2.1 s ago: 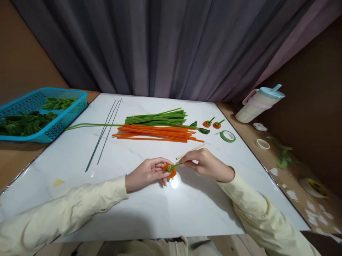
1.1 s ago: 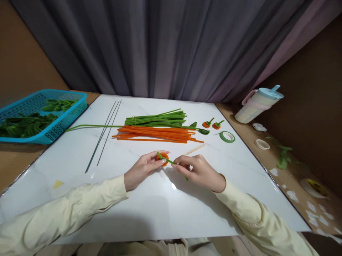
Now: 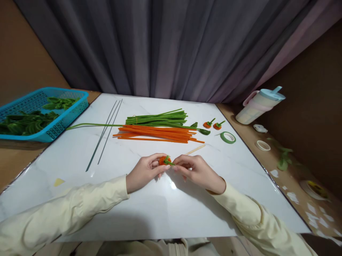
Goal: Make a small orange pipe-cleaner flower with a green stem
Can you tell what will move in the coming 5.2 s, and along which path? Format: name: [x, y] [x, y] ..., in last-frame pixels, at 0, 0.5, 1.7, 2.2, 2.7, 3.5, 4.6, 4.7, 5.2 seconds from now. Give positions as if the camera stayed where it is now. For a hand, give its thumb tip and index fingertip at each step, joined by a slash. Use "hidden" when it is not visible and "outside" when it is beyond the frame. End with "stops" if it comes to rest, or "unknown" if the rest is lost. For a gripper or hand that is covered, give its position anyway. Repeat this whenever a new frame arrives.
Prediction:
orange pipe-cleaner flower with green stem: [165, 161] [165, 161] [168, 166] [170, 172] [169, 171] [169, 170] [166, 163] stops
left hand: [170, 166]/[169, 159] [170, 165]/[168, 158] [170, 171]/[171, 164] [172, 177]/[174, 171] [171, 176]/[173, 170] [170, 174]/[174, 168] [163, 153]/[174, 155] stops
right hand: [173, 167]/[173, 169] [173, 172]/[173, 175] [181, 166]/[176, 170] [178, 173]/[174, 168] [178, 172]/[177, 174] [180, 170]/[181, 174] [169, 169]/[173, 172] [172, 166]/[174, 166] [165, 176]/[163, 155]

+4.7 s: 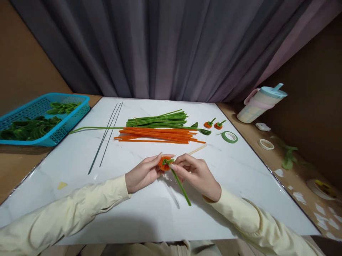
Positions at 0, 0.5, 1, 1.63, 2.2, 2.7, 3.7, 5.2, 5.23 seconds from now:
orange pipe-cleaner flower with green stem: [166, 164] [167, 162] [173, 162] [172, 162] [172, 160] [171, 162] [170, 161] [168, 157] [168, 157]
left hand: [163, 154]/[173, 156] [164, 154]/[172, 156] [170, 165]/[172, 157] [165, 166]/[172, 158] [165, 165]/[170, 157] [166, 167]/[170, 167] [165, 165]/[170, 163] [163, 162]/[165, 159] [163, 162]/[165, 159]
right hand: [172, 167]/[174, 168] [165, 178]/[163, 156] [175, 162]/[168, 157] [171, 166]/[167, 150] [172, 165]/[167, 148] [172, 165]/[166, 149] [172, 163]/[164, 150] [171, 160]/[177, 158] [171, 161]/[177, 158]

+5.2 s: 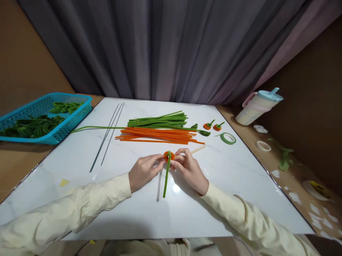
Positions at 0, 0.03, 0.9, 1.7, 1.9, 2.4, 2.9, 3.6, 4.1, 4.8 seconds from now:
left hand: [163, 161]/[165, 158] [164, 161]/[165, 158] [164, 162]/[166, 159] [165, 167]/[170, 163] [165, 168]/[170, 164] [166, 168]/[170, 166] [165, 166]/[169, 162] [164, 168]/[168, 168] [165, 166]/[169, 163] [168, 151]/[177, 159]
right hand: [172, 160]/[177, 157] [172, 160]/[177, 157] [175, 154]/[170, 162] [173, 163]/[171, 165] [172, 163]/[171, 166] [172, 164]/[171, 166] [173, 162]/[171, 165] [172, 164]/[171, 167] [174, 163]/[172, 165] [172, 161]/[170, 164]

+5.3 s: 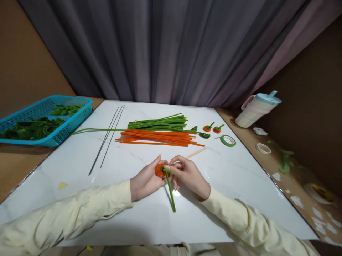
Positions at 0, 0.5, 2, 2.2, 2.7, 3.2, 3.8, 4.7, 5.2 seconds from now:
orange pipe-cleaner flower with green stem: [161, 170] [159, 174] [161, 176] [161, 176] [162, 178] [161, 178] [168, 167] [165, 176] [166, 179]
left hand: [162, 155]/[167, 164] [166, 155]/[165, 170] [171, 161]/[165, 173] [170, 161]/[167, 171] [170, 164]/[167, 173] [170, 162]/[168, 172] [170, 162]/[171, 166] [171, 166]/[167, 177] [173, 167]/[164, 177]
right hand: [166, 165]/[171, 166] [169, 177]/[165, 172] [171, 176]/[164, 174] [171, 174]/[164, 175] [171, 177]/[165, 180] [172, 176]/[165, 178] [170, 172]/[169, 177] [184, 169]/[171, 173] [183, 175]/[171, 179]

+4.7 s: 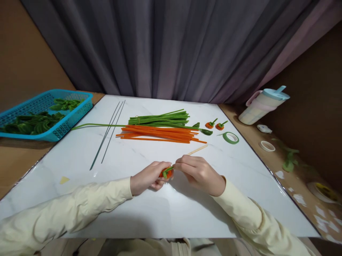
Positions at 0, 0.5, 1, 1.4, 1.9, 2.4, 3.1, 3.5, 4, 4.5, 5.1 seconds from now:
orange pipe-cleaner flower with green stem: [167, 173] [167, 175] [166, 175] [169, 153] [167, 160] [164, 166] [169, 159] [165, 153] [161, 146] [162, 148] [163, 150]
thin wooden stick: [194, 151] [194, 151] [194, 151] [194, 151] [194, 151] [184, 154] [180, 162] [182, 159] [185, 169] [187, 171] [179, 160]
left hand: [173, 162]/[168, 174] [175, 163]/[165, 174] [173, 162]/[168, 174] [167, 151]/[174, 154] [166, 150]/[172, 157] [166, 155]/[175, 160] [166, 153]/[175, 153] [165, 149]/[168, 142] [161, 144]/[164, 138] [161, 145]/[160, 144] [162, 146]/[165, 147]
right hand: [186, 166]/[173, 170] [185, 171]/[172, 175] [182, 169]/[172, 175] [178, 160]/[175, 164] [172, 165]/[174, 174] [190, 154]/[185, 155] [182, 161]/[177, 165] [173, 158]/[164, 154] [168, 156]/[163, 142] [169, 156]/[162, 145] [172, 157]/[163, 153]

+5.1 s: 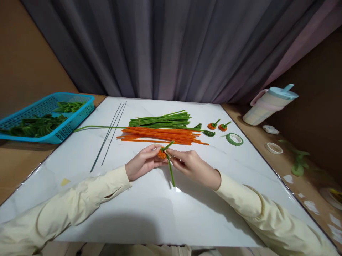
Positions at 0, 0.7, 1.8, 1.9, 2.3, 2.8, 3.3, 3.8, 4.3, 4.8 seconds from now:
orange pipe-cleaner flower with green stem: [162, 153] [162, 159] [162, 158] [162, 158] [161, 157] [163, 157] [164, 161] stops
thin wooden stick: [179, 163] [180, 163] [179, 165] [178, 165] [192, 173] [206, 193] hidden hidden hidden hidden
left hand: [162, 149]/[165, 149] [163, 155]/[163, 155] [161, 155]/[163, 153] [161, 155]/[163, 153] [160, 155]/[162, 152] [162, 156]/[161, 153] [164, 158]/[162, 157] [166, 160]/[166, 159] [164, 155]/[164, 155] [164, 157]/[164, 157]
right hand: [172, 160]/[163, 155] [175, 164]/[161, 155] [174, 165]/[161, 151] [172, 163]/[164, 150] [173, 167]/[171, 156] [176, 167]/[165, 166] [176, 167]/[169, 165] [185, 171]/[168, 160] [187, 160]/[168, 156] [188, 165]/[162, 156]

